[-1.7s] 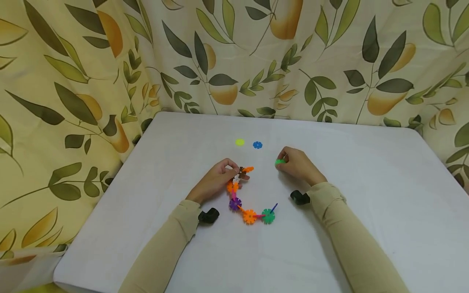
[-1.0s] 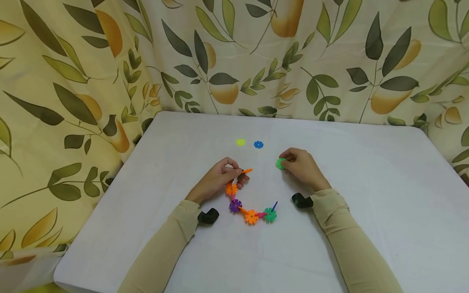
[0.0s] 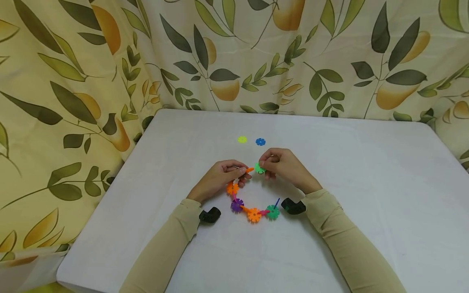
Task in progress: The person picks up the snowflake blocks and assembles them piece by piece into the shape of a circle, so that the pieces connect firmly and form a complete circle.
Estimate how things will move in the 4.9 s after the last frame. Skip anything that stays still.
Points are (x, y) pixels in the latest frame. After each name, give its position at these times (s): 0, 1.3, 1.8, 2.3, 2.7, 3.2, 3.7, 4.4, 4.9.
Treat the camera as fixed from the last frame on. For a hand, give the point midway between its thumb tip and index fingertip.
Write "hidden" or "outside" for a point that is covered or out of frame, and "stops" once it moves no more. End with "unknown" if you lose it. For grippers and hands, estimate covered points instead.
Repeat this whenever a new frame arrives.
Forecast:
multicolored snowflake block chain: (243, 204) (240, 206) (240, 205) (239, 206) (238, 207) (239, 207) (234, 209) stops
light green snowflake block: (259, 168) (255, 174) (254, 169) (251, 169) (250, 169) (248, 169) (244, 172) (242, 172) (240, 168)
blue snowflake block: (260, 142) (260, 142) (260, 142) (260, 142) (259, 142) (263, 146) (267, 150) (264, 161) (255, 165)
left hand: (255, 170) (255, 173) (253, 171) (251, 171) (252, 170) (254, 166) (251, 169) (248, 168) (246, 164)
right hand: (268, 165) (261, 169) (274, 153) (272, 142) (269, 140) (273, 147) (279, 150) (275, 162) (266, 166)

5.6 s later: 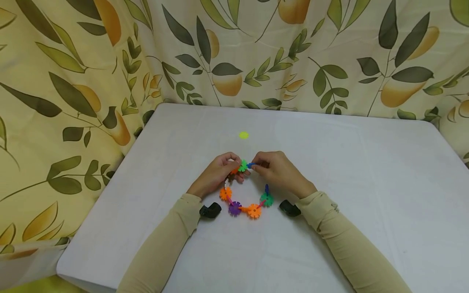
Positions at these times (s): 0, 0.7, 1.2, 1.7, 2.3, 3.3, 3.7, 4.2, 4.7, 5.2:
yellow snowflake block: (244, 135) (244, 135) (244, 135) (244, 135) (244, 135) (252, 142) (256, 148) (259, 154) (261, 163) (258, 168)
right hand: (260, 169) (261, 170) (260, 170) (265, 159) (256, 140) (259, 142) (266, 146) (268, 150) (269, 159) (267, 164)

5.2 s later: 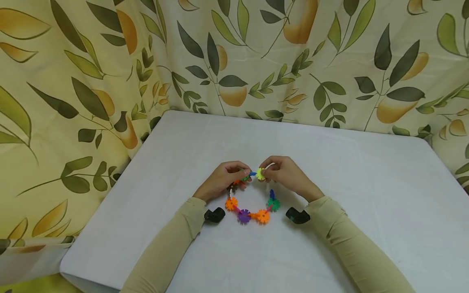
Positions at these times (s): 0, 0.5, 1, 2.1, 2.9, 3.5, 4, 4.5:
multicolored snowflake block chain: (244, 214) (244, 213) (245, 211) (261, 212) (265, 215) (262, 216) (266, 197) (263, 181)
light green snowflake block: (247, 177) (244, 177) (243, 175) (241, 184) (243, 189) (242, 189) (255, 165) (267, 155)
blue snowflake block: (253, 173) (250, 174) (249, 169) (247, 177) (249, 182) (248, 182) (264, 164) (275, 157)
yellow snowflake block: (261, 174) (255, 174) (256, 167) (255, 173) (257, 178) (257, 178) (273, 165) (282, 160)
left hand: (259, 172) (256, 173) (256, 169) (259, 173) (261, 179) (261, 178) (254, 165) (249, 154)
right hand: (269, 171) (264, 171) (276, 174) (275, 179) (272, 181) (270, 182) (286, 171) (292, 167)

